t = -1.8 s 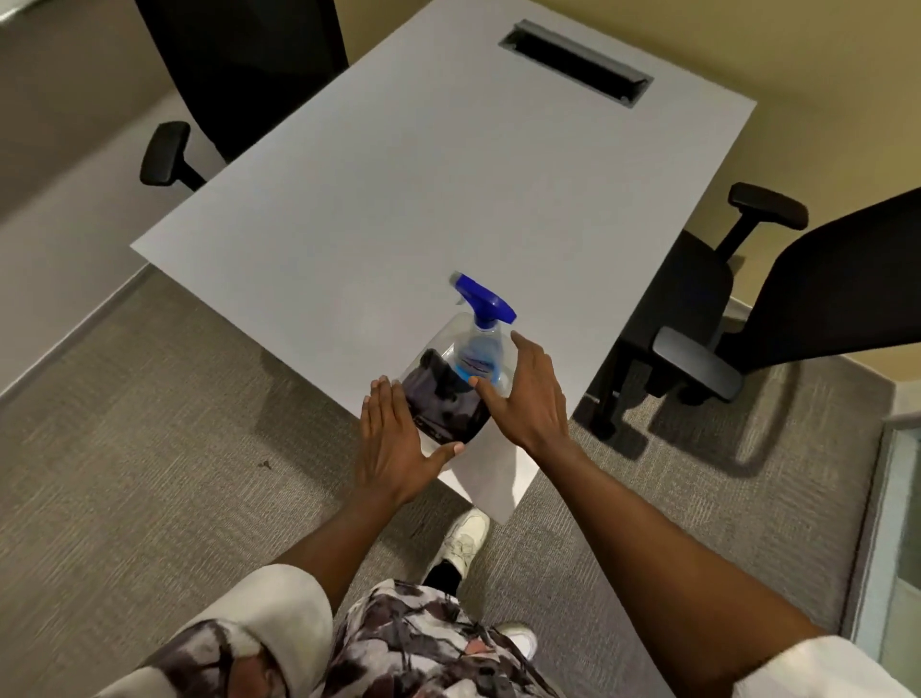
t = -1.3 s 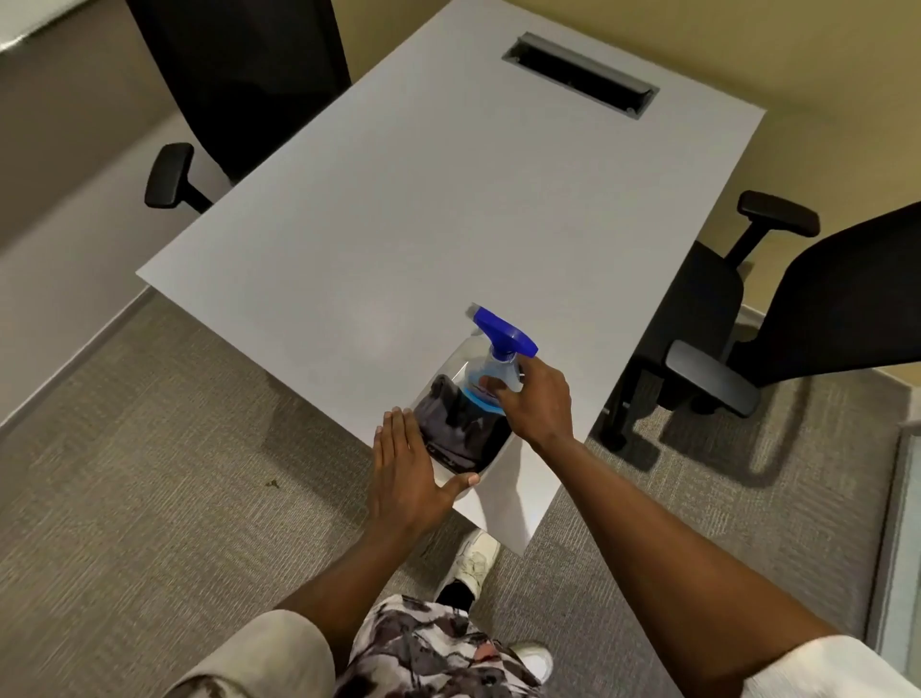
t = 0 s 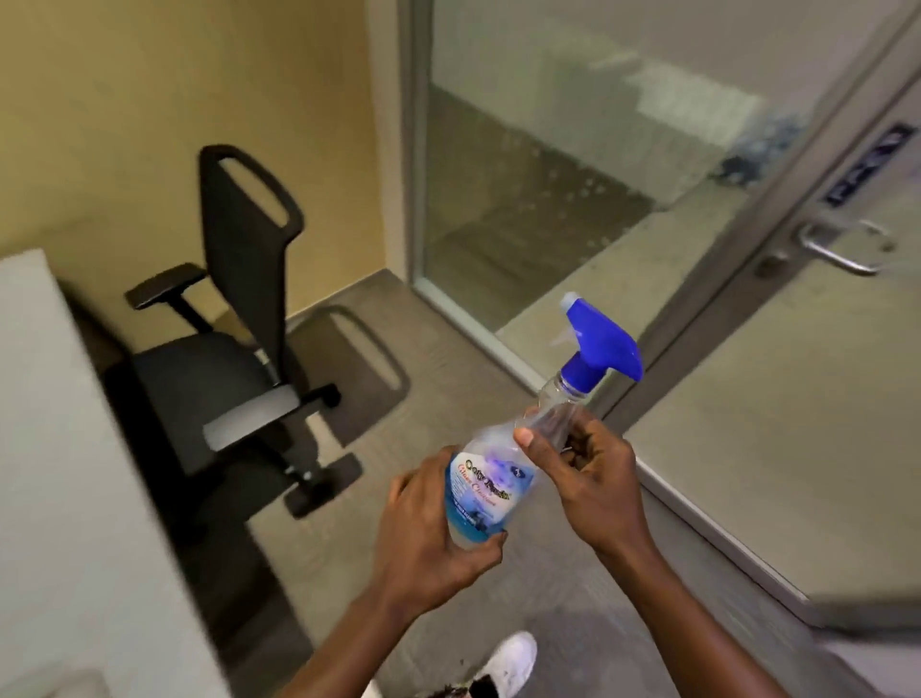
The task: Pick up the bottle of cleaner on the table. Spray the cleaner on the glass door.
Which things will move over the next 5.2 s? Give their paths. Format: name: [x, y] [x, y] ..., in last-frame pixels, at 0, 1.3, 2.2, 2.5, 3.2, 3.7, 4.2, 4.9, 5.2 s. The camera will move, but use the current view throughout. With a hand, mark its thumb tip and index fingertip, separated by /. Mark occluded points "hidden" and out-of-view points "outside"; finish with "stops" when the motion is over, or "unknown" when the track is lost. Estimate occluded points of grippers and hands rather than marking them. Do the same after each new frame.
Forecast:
spray bottle with blue nozzle: [524, 443] outside outside outside outside outside outside outside outside
left hand: [501, 542]/[469, 457] outside outside outside outside outside outside outside outside
right hand: [526, 429]/[531, 412] outside outside outside outside unknown

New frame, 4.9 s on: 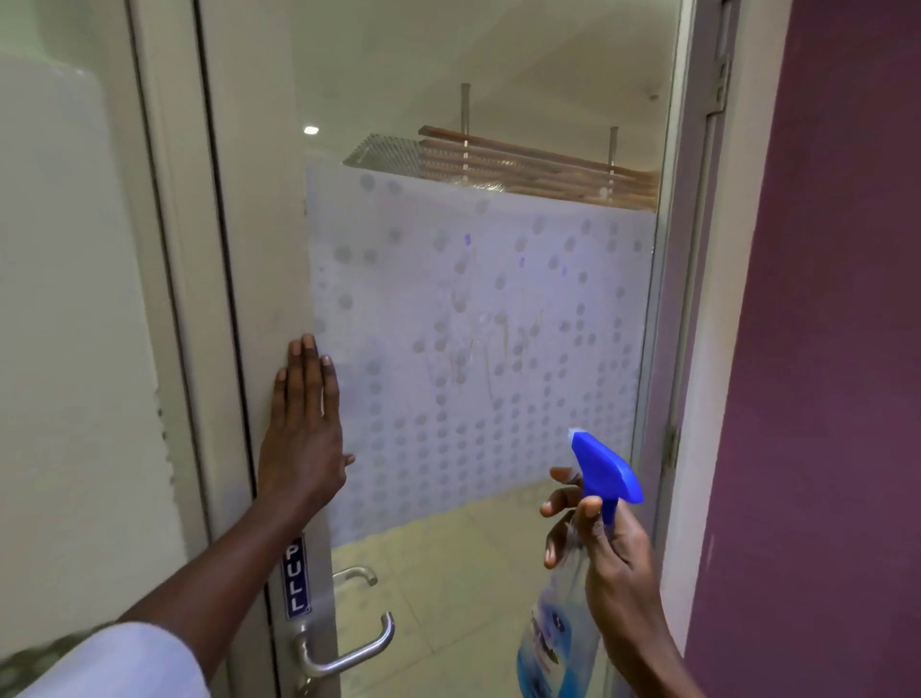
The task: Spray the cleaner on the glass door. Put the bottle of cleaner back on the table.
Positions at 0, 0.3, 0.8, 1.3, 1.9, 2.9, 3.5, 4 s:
spray bottle with blue nozzle: [567, 597] [513, 652] outside outside hidden hidden hidden hidden
left hand: [355, 460]/[314, 357] [362, 477]/[317, 396] outside outside unknown
right hand: [585, 485]/[556, 474] [521, 539]/[488, 518] [454, 696]/outside outside unknown

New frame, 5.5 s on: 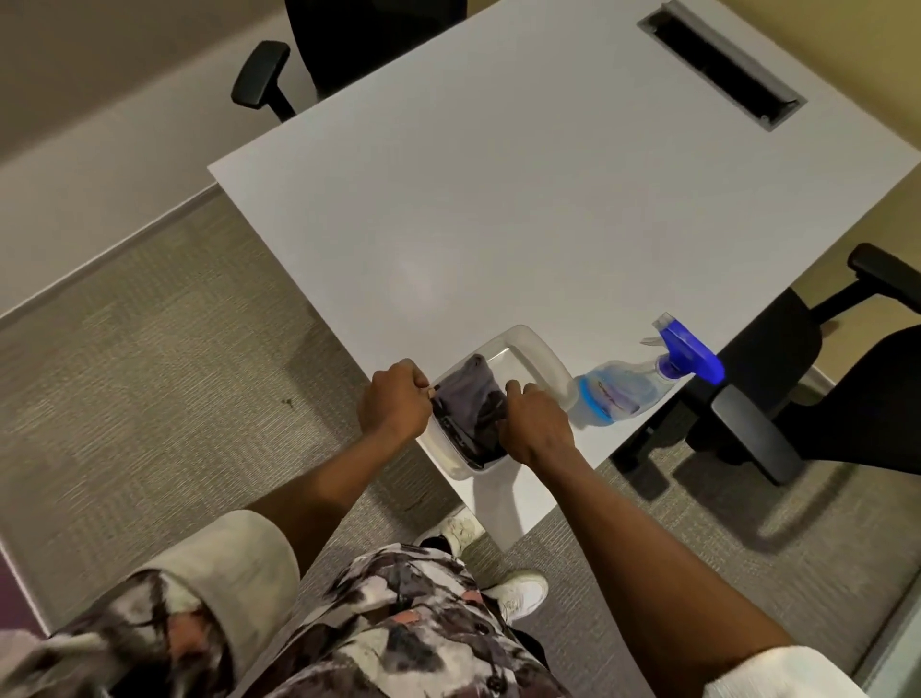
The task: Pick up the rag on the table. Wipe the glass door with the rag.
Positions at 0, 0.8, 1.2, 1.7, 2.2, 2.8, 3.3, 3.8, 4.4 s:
folded dark gray rag: [472, 410] [510, 412] [546, 438] [747, 606] outside outside outside hidden hidden
left hand: [426, 388]/[424, 386] [422, 394]/[428, 391] [442, 387]/[418, 367] [703, 482]/[689, 477] outside outside outside outside unknown
right hand: [501, 423]/[511, 394] [526, 408]/[547, 384] [570, 445]/[600, 413] [812, 641]/[851, 613] outside outside outside unknown

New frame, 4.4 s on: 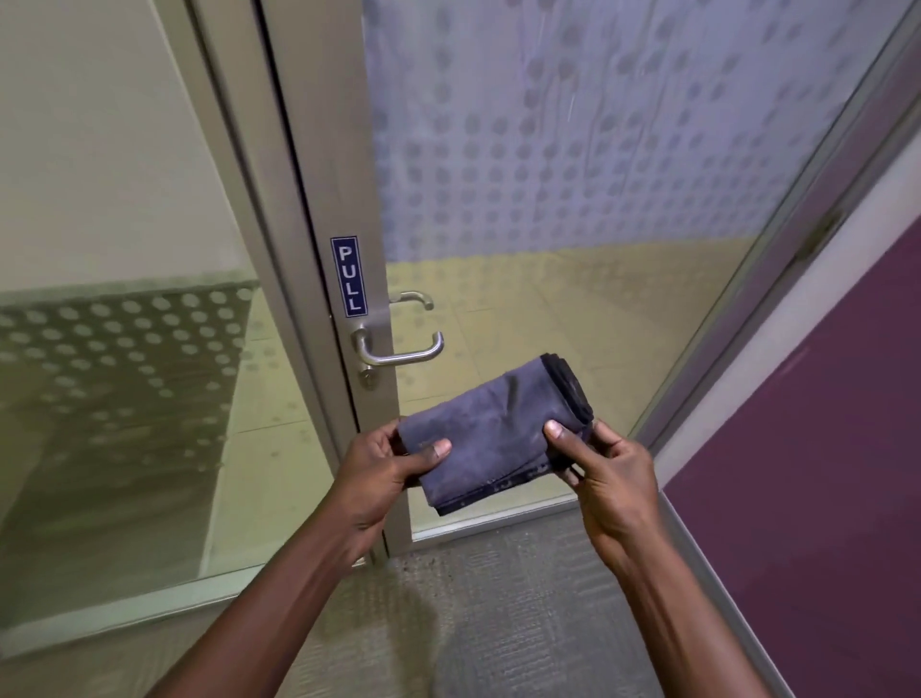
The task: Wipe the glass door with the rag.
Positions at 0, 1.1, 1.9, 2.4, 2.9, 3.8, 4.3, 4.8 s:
folded dark gray rag: [492, 435] [699, 82] [558, 71] outside outside outside [598, 200] [558, 204]
left hand: [458, 448]/[446, 424] [479, 174]/[463, 141] [454, 92]/outside [449, 112]/outside [448, 103]/outside [448, 155]/outside [460, 173]/[419, 32] [461, 218]/[432, 82]
right hand: [547, 433]/[548, 417] [727, 71]/[729, 83] [540, 111]/[523, 56] outside outside outside [574, 242]/[586, 176] [530, 246]/[545, 174]

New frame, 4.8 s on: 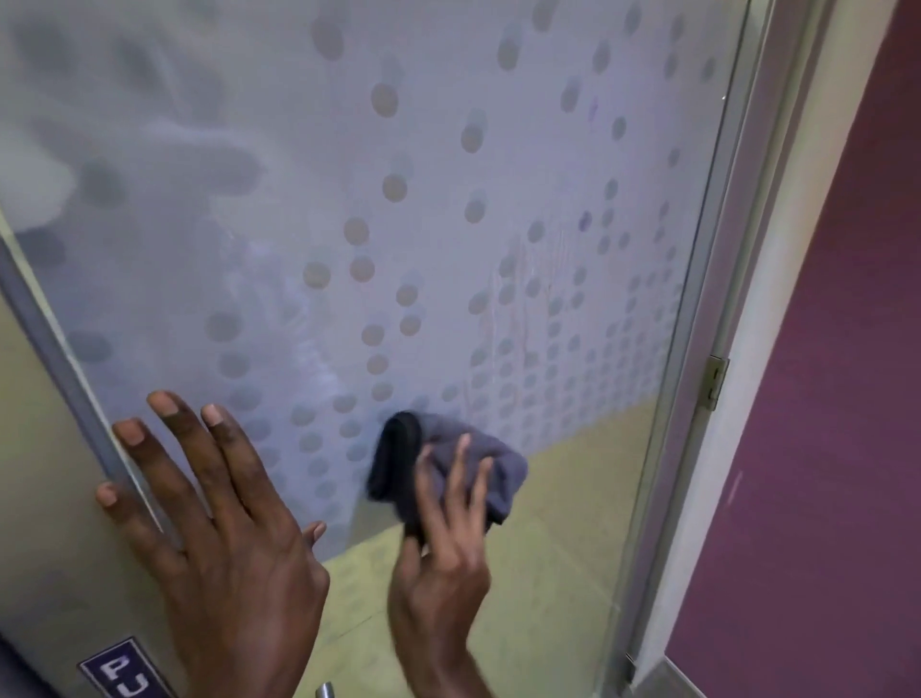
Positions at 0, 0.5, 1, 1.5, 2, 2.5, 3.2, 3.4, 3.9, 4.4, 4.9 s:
folded dark gray rag: [446, 472] [571, 356] [625, 298] [618, 296] [524, 326] [543, 285] [558, 259] [669, 164] [630, 127] [537, 213] [535, 243]
left hand: [317, 529]/[213, 407] [307, 531]/[216, 410] [395, 576]/[348, 421] [421, 597]/[353, 430] [416, 593]/[349, 431] [481, 509]/[399, 375] [467, 474]/[418, 325] [471, 474]/[418, 325] [476, 487]/[414, 330] [481, 498]/[412, 335] [481, 506]/[412, 338]
right hand: [425, 532]/[418, 447] [549, 402]/[564, 342] [609, 337]/[629, 290] [606, 342]/[617, 282] [526, 378]/[496, 302] [541, 342]/[512, 265] [555, 320]/[532, 232] [649, 210]/[668, 132] [610, 187]/[616, 89] [554, 247]/[506, 189] [535, 287]/[509, 218]

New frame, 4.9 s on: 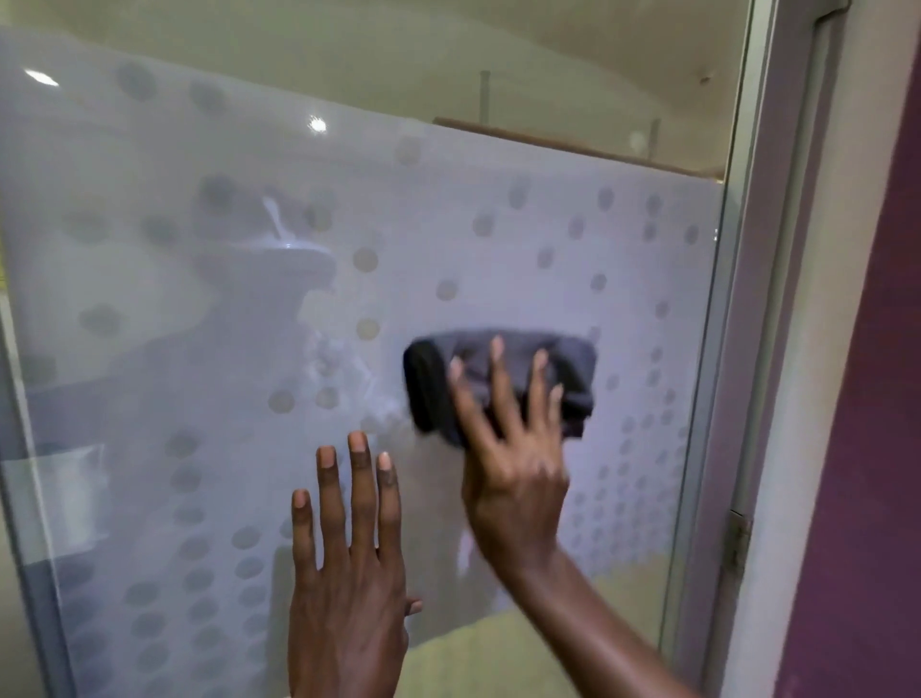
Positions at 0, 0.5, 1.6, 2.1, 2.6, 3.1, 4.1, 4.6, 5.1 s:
folded dark gray rag: [499, 386] [582, 228] [570, 459] [601, 399] [662, 256] [604, 478] [647, 401] [577, 417] [543, 261]
left hand: [423, 674]/[375, 465] [424, 644]/[370, 460] [412, 617]/[374, 454] [417, 612]/[373, 451] [416, 615]/[370, 451] [418, 613]/[373, 450] [414, 621]/[373, 454] [414, 621]/[371, 455] [422, 615]/[369, 459]
right hand: [501, 427]/[470, 363] [572, 286]/[558, 203] [564, 518]/[542, 435] [596, 459]/[582, 381] [663, 310]/[649, 235] [602, 538]/[574, 460] [637, 454]/[623, 390] [577, 479]/[548, 402] [542, 325]/[508, 236]

